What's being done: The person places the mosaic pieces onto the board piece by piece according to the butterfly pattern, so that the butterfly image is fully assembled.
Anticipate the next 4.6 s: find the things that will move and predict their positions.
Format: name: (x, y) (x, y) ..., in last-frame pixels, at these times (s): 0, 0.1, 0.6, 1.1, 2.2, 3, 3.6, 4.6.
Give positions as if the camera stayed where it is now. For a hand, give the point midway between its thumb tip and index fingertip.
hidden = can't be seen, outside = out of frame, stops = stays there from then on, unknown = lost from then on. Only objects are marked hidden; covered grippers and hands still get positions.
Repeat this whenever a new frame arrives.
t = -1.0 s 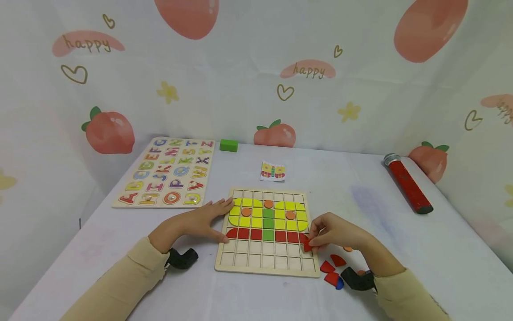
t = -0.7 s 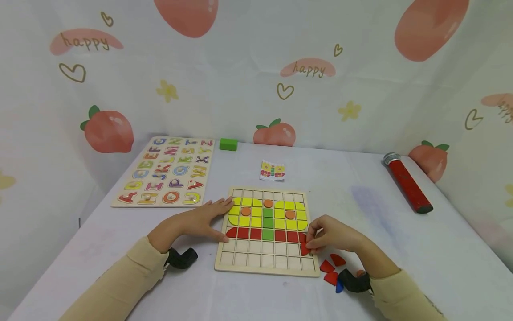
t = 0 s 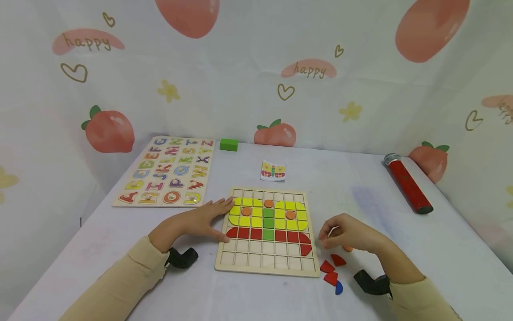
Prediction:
orange round tile: (362, 275) (362, 275) (362, 275) (365, 277) (309, 240) (295, 248) stops
right hand: (319, 246) (327, 247) (358, 271) (360, 277) (305, 241) (292, 246) (295, 245) (332, 263)

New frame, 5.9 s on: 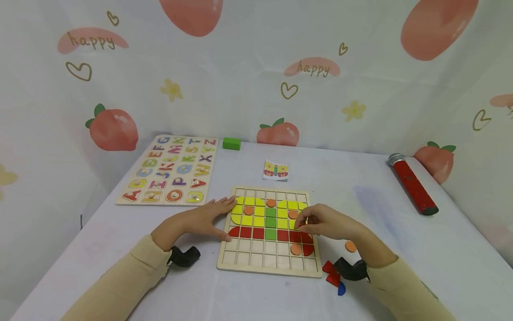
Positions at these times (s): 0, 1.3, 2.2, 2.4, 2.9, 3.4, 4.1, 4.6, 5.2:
red quarter-circle tile: (303, 229) (284, 247) stops
blue semicircle tile: (341, 289) (341, 289) (341, 289) (341, 288) (340, 275) (339, 269) (341, 272) (331, 264) (286, 243)
right hand: (296, 233) (286, 244) (336, 274) (339, 284) (335, 278) (336, 274) (339, 277) (329, 266) (287, 244)

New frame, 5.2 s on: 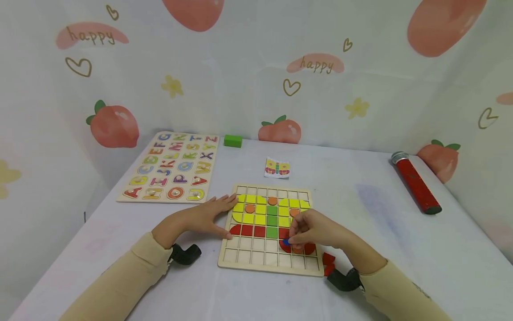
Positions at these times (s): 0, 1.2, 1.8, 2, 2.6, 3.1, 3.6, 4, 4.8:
blue semicircle tile: (287, 242) (270, 242) stops
red quarter-circle tile: (329, 270) (329, 270) (329, 270) (329, 270) (328, 270) (326, 256) (323, 238) (310, 232) (262, 241)
right hand: (288, 243) (269, 248) (287, 244) (304, 247) (323, 264) (321, 258) (318, 241) (305, 234) (257, 245)

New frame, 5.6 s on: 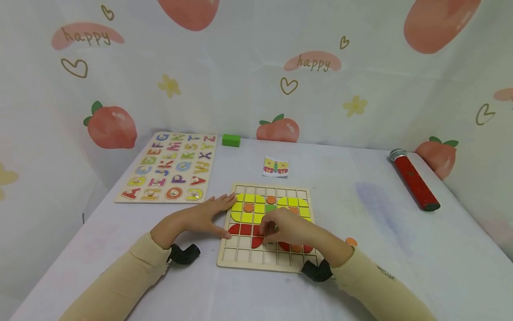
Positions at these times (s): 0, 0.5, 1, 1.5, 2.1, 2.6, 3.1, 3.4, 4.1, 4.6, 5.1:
orange round tile: (351, 243) (351, 242) (351, 242) (351, 242) (334, 233) (291, 225) (254, 234) (246, 239) (245, 241) (250, 239) (250, 239)
right hand: (261, 242) (303, 241) (324, 249) (347, 243) (330, 233) (287, 226) (251, 232) (244, 237) (245, 239) (251, 237) (295, 235)

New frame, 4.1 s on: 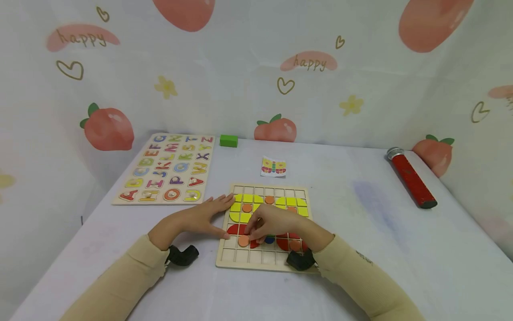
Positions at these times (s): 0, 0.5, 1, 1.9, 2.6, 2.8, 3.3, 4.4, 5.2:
red quarter-circle tile: (326, 247) (326, 247) (326, 247) (326, 245) (322, 237) (319, 229) (265, 225) (240, 234) (240, 234)
right hand: (244, 239) (250, 237) (293, 235) (323, 248) (318, 238) (312, 231) (263, 224) (237, 235) (238, 234)

